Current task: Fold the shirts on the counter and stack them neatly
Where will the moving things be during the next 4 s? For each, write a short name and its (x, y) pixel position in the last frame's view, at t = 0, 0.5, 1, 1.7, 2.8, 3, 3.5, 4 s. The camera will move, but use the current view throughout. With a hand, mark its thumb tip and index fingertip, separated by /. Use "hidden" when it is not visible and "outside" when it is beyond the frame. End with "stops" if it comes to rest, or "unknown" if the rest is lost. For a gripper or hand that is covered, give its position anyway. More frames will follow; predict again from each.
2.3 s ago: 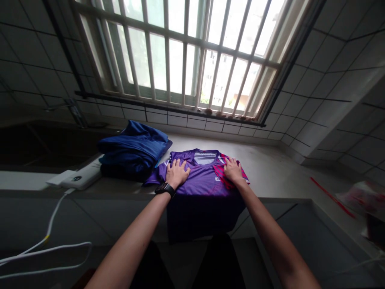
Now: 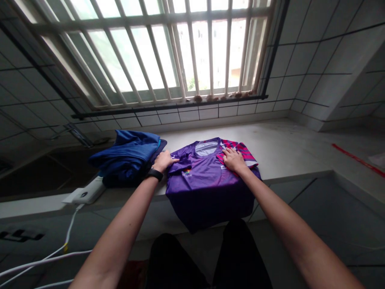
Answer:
purple jersey with a pink patterned sleeve: (211, 178) (211, 178) (206, 161) (206, 167) (206, 171) (206, 171) (209, 173) (210, 168)
left hand: (177, 158)/(169, 156) (177, 168)/(171, 165) (170, 133)/(171, 128) (174, 171)/(176, 170) (188, 186)/(195, 183) (183, 181)/(180, 171) (187, 181)/(187, 170) (190, 191)/(189, 179)
right hand: (224, 156)/(222, 151) (231, 156)/(231, 153) (225, 118)/(223, 115) (240, 166)/(234, 165) (238, 175)/(239, 165) (237, 169)/(237, 161) (222, 166)/(226, 158) (227, 170)/(222, 166)

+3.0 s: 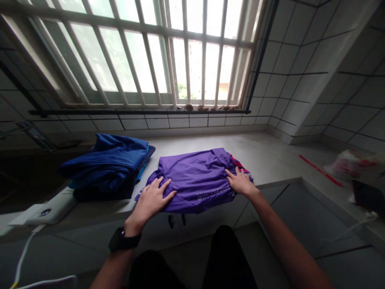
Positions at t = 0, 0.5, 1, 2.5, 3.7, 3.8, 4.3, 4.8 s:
purple jersey with a pink patterned sleeve: (196, 179) (198, 182) (201, 176) (202, 170) (200, 166) (199, 166) (198, 177) (197, 172)
left hand: (173, 191)/(170, 180) (178, 190)/(177, 179) (181, 201)/(180, 189) (184, 201)/(189, 193) (189, 174)/(189, 168) (194, 177)/(191, 173) (179, 203)/(192, 192) (186, 164)/(183, 154)
right hand: (227, 177)/(226, 169) (213, 174)/(216, 166) (218, 178)/(213, 174) (217, 198)/(211, 188) (215, 166)/(208, 162) (215, 165)/(206, 161) (212, 203)/(197, 196) (217, 164)/(214, 157)

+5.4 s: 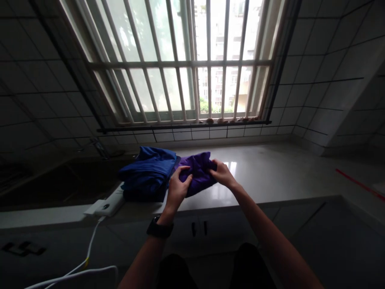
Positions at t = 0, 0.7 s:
purple jersey with a pink patterned sleeve: (197, 173) (149, 163)
left hand: (191, 173)/(190, 167) (126, 158)/(125, 160)
right hand: (206, 169)/(205, 165) (136, 165)/(139, 161)

